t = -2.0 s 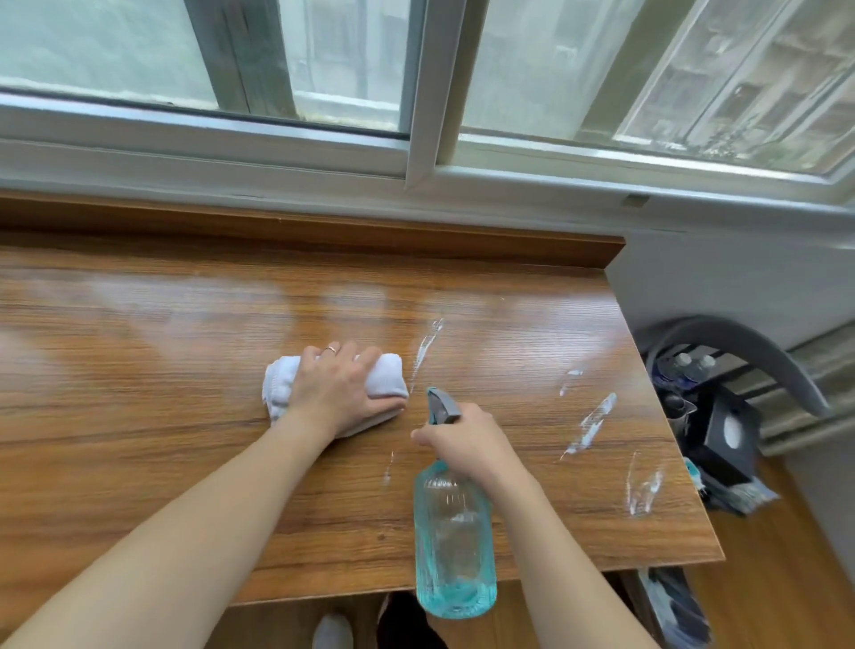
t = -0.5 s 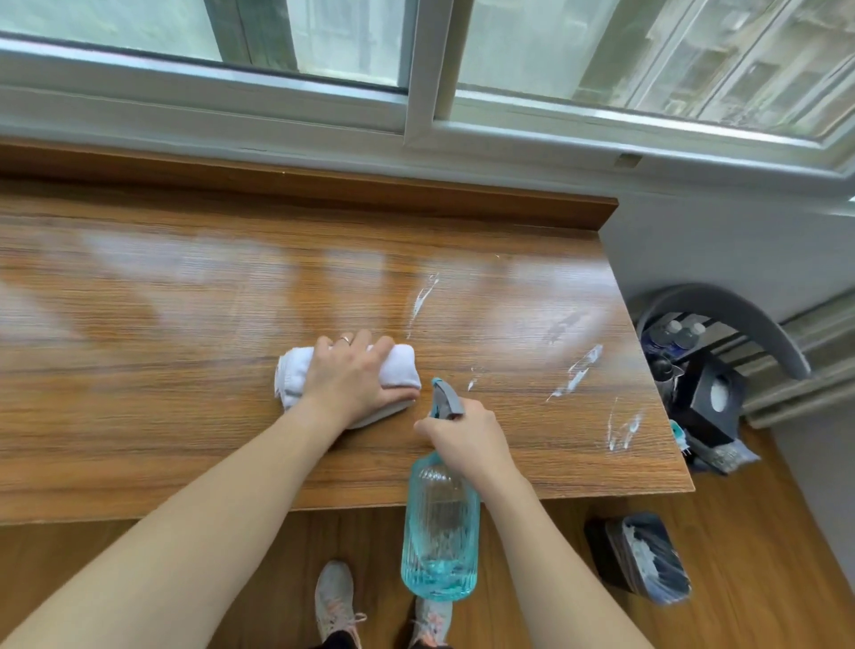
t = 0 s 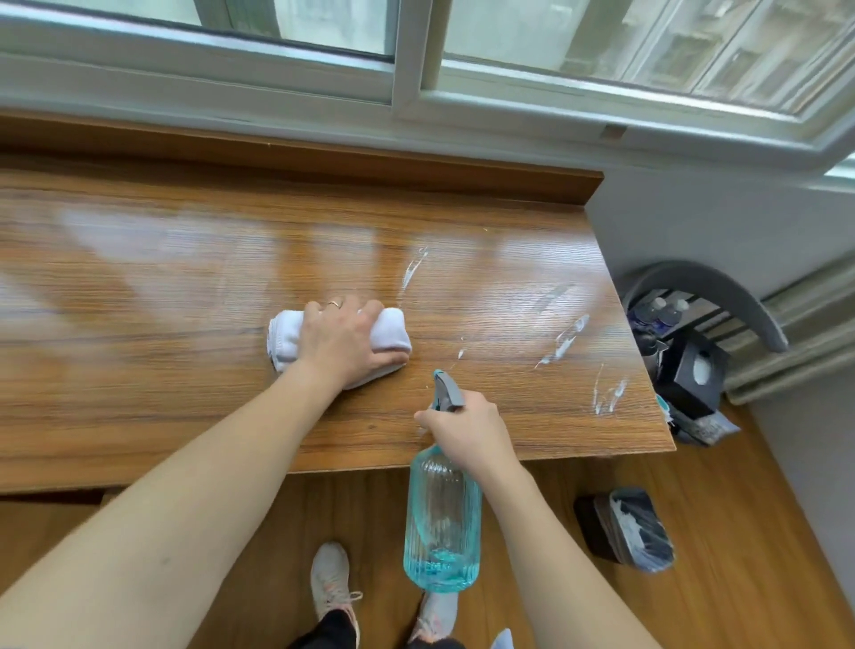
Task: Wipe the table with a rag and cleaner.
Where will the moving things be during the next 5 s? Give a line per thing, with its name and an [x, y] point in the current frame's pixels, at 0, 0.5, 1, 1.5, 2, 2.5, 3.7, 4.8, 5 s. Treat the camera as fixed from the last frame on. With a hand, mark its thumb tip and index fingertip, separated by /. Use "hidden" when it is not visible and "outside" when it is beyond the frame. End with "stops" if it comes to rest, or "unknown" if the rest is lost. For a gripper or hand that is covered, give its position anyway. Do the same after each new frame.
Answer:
white folded rag: [338, 347] [328, 394] [337, 360] [327, 436] [336, 391] [345, 429] [394, 405] [388, 385] [391, 395]
teal spray bottle: [442, 498] [443, 487] [443, 513] [468, 509] [496, 561] [500, 565] [523, 536] [516, 484] [516, 477]
left hand: [409, 353]/[370, 312] [405, 393]/[360, 363] [410, 364]/[366, 324] [409, 438]/[359, 402] [414, 392]/[370, 347] [425, 429]/[375, 391] [472, 411]/[423, 369] [460, 388]/[413, 355] [465, 397]/[415, 365]
right hand: [420, 411]/[436, 423] [409, 402]/[428, 415] [388, 428]/[429, 432] [425, 389]/[433, 416] [445, 446]/[453, 469] [455, 454]/[468, 467] [482, 427]/[498, 447] [481, 383]/[498, 408] [480, 382]/[493, 403]

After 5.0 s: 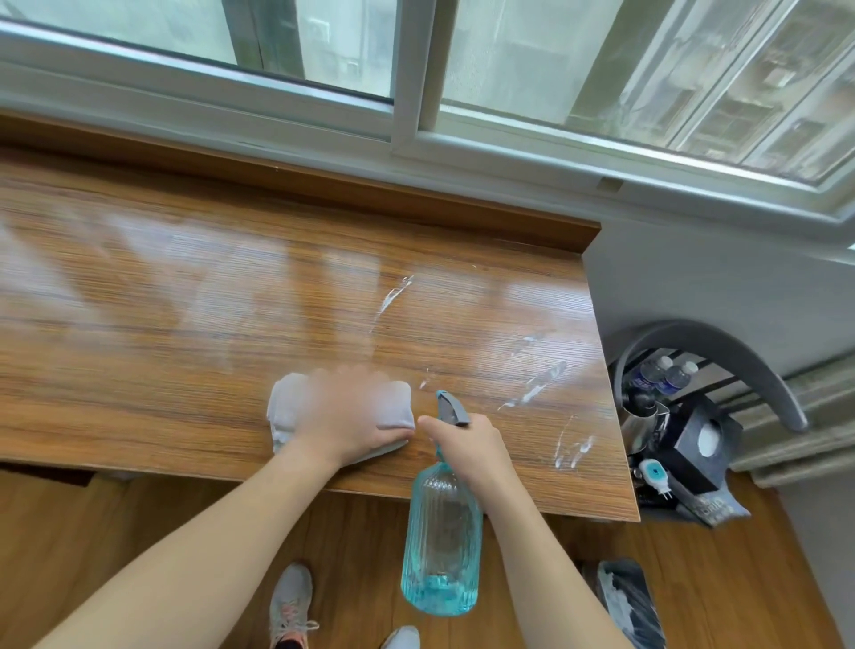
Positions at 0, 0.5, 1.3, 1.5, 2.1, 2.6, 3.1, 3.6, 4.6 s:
white folded rag: [339, 416] [378, 376] [362, 413] [365, 406] [388, 334] [356, 352] [316, 328] [316, 327] [340, 302]
teal spray bottle: [442, 521] [452, 489] [474, 489] [475, 477] [457, 409] [439, 384] [437, 382] [438, 384] [434, 353]
left hand: [413, 429]/[372, 390] [444, 389]/[408, 355] [430, 429]/[393, 392] [434, 421]/[399, 382] [448, 351]/[419, 319] [418, 368]/[385, 338] [379, 341]/[346, 312] [378, 339]/[346, 312] [400, 314]/[369, 289]
right hand: [422, 415]/[434, 438] [438, 389]/[447, 414] [448, 389]/[461, 410] [447, 382]/[463, 403] [449, 330]/[459, 347] [417, 308]/[432, 324] [402, 313]/[427, 322] [401, 327]/[415, 332] [406, 310]/[414, 300]

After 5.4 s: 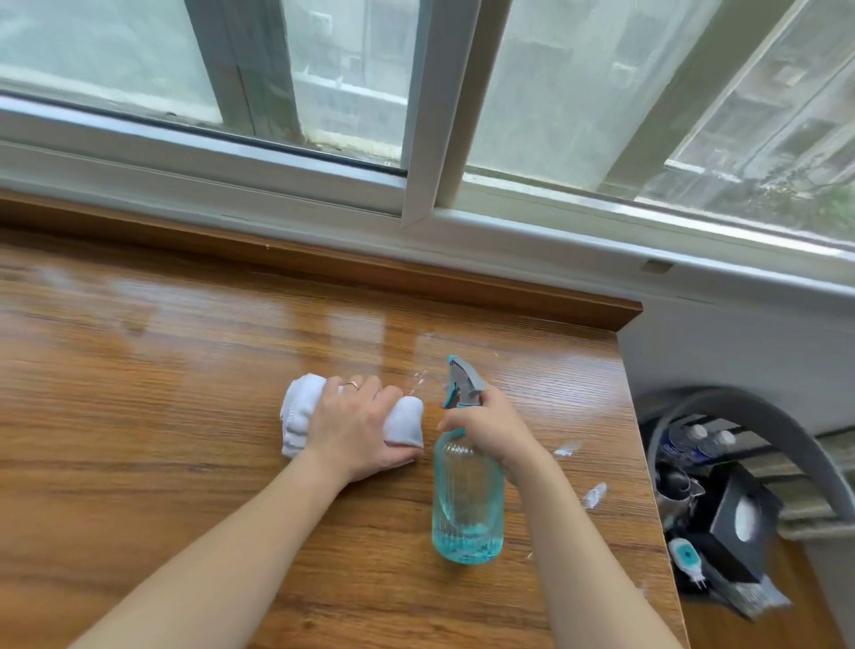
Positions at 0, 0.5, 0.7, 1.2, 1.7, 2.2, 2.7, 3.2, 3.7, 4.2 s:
white folded rag: [351, 420] [369, 363] [372, 351] [359, 390] [371, 323] [360, 339] [385, 385] [404, 325] [405, 373] [422, 324]
teal spray bottle: [468, 478] [474, 469] [473, 467] [471, 463] [471, 460] [468, 478] [480, 465] [486, 461] [509, 456] [526, 468]
left hand: [417, 448]/[383, 405] [439, 375]/[401, 343] [443, 361]/[404, 327] [426, 405]/[389, 372] [435, 328]/[401, 297] [422, 346]/[386, 317] [450, 397]/[411, 363] [465, 330]/[435, 296] [470, 383]/[430, 352] [484, 333]/[447, 303]
right hand: [436, 425]/[441, 406] [446, 413]/[457, 402] [442, 406]/[458, 405] [442, 408]/[448, 403] [443, 402]/[451, 398] [432, 412]/[452, 413] [464, 403]/[478, 402] [467, 397]/[483, 399] [486, 390]/[499, 395] [500, 403]/[515, 404]

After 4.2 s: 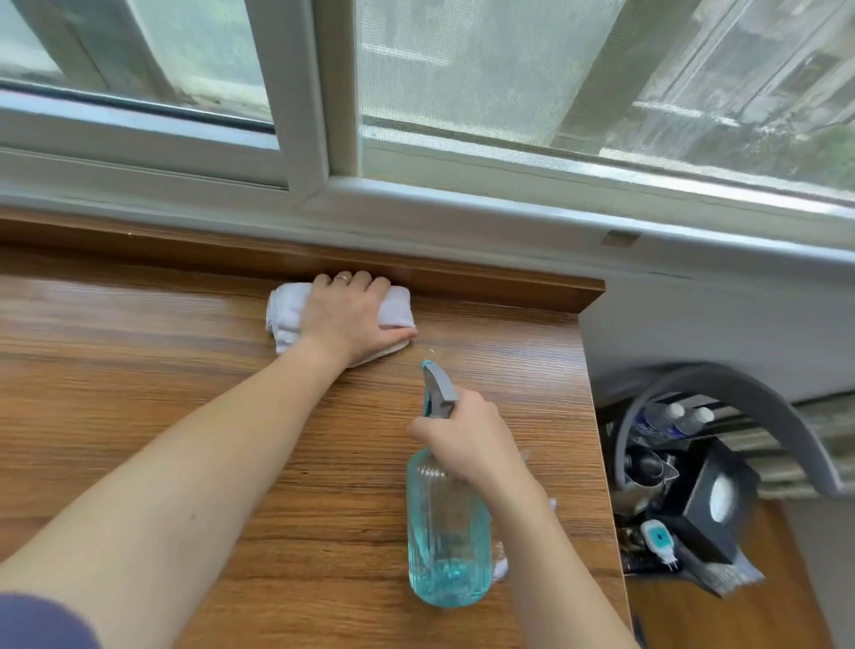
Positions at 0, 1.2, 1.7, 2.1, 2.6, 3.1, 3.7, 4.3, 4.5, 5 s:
white folded rag: [341, 321] [359, 328] [346, 465] [346, 443] [327, 526] [312, 589] [314, 589] outside outside outside
teal spray bottle: [448, 504] [505, 529] [507, 527] [483, 591] outside outside outside outside outside outside
left hand: [414, 328]/[374, 292] [431, 333]/[394, 291] [427, 475]/[379, 436] [428, 456]/[381, 410] [417, 556]/[369, 486] [408, 613]/[354, 544] [417, 607]/[365, 543] outside/[344, 637] outside/[347, 638] outside/[419, 633]
right hand: [420, 422]/[437, 424] [459, 435]/[491, 444] [457, 446]/[481, 449] [441, 490]/[464, 503] [420, 627]/[438, 641] outside outside outside outside outside

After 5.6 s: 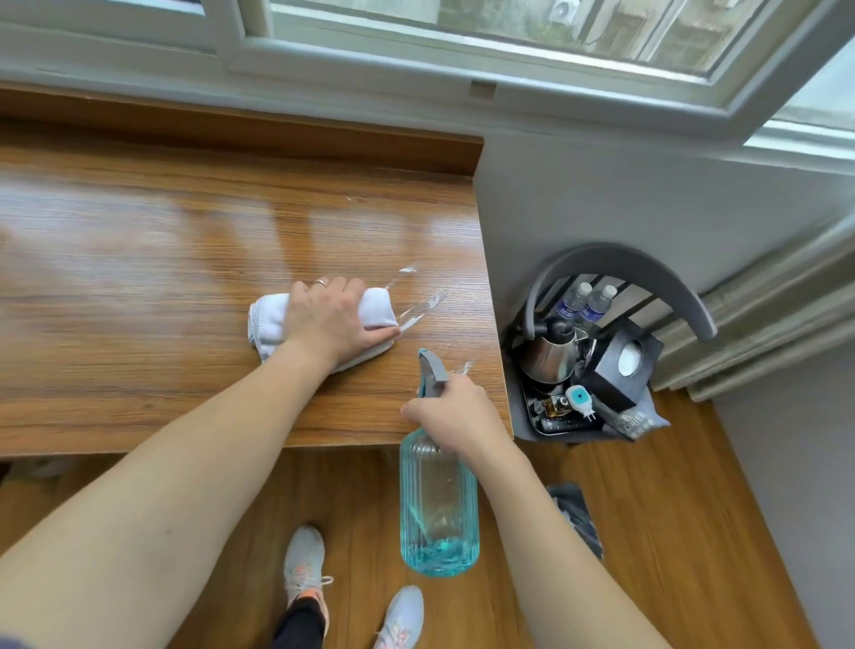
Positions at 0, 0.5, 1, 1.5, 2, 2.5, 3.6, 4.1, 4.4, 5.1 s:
white folded rag: [323, 328] [318, 370] [325, 288] [329, 260] [325, 268] [330, 234] [336, 212] [345, 181] [352, 213] [371, 188]
teal spray bottle: [438, 482] [467, 469] [451, 395] [427, 332] [415, 280] [413, 256] [426, 266] [437, 280] [449, 295] [456, 300]
left hand: [397, 329]/[352, 298] [395, 367]/[348, 340] [396, 285]/[353, 263] [395, 261]/[356, 243] [392, 270]/[355, 255] [388, 238]/[356, 222] [394, 223]/[361, 204] [402, 188]/[373, 166] [412, 218]/[378, 204] [429, 190]/[399, 169]
right hand: [406, 404]/[420, 403] [427, 395]/[436, 392] [420, 331]/[432, 331] [399, 273]/[413, 271] [384, 235]/[397, 227] [385, 217]/[400, 205] [402, 223]/[413, 219] [415, 235]/[431, 232] [420, 239]/[434, 244] [428, 250]/[445, 251]

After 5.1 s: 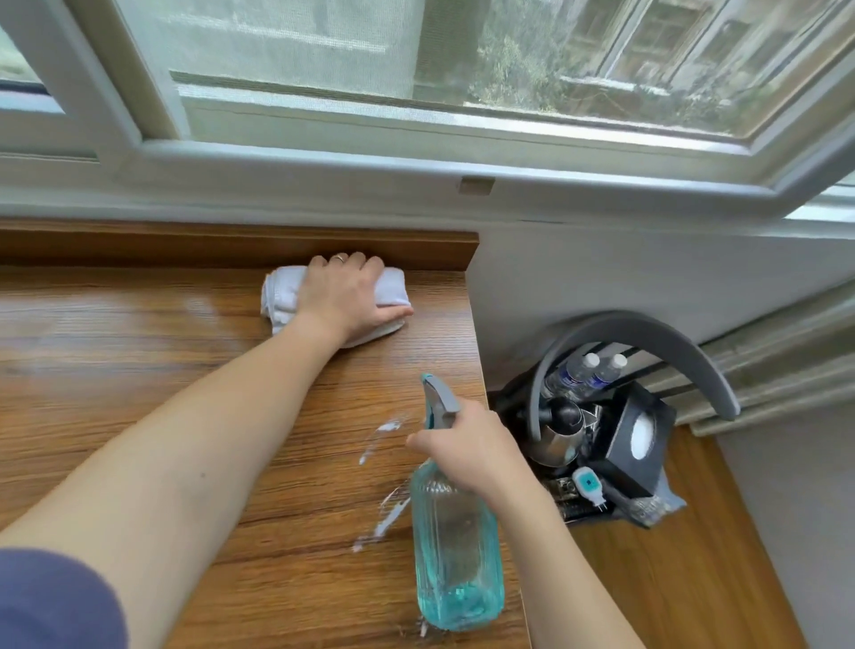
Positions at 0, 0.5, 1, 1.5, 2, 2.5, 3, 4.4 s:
white folded rag: [335, 305] [322, 358] [311, 382] [313, 384] [326, 368] [332, 394] [333, 487] [299, 540]
teal spray bottle: [454, 523] [482, 595] [487, 615] [498, 608] [484, 553] [487, 599] [489, 646] outside
left hand: [410, 307]/[370, 272] [400, 359]/[352, 331] [394, 375]/[345, 338] [396, 376]/[344, 344] [406, 360]/[354, 333] [418, 395]/[366, 363] [424, 483]/[367, 445] [397, 512]/[327, 478]
right hand: [412, 433]/[436, 439] [422, 492]/[453, 501] [414, 530]/[440, 524] [443, 519]/[460, 512] [438, 469]/[450, 469] [440, 500]/[454, 510] [431, 550]/[449, 548] outside/[472, 643]

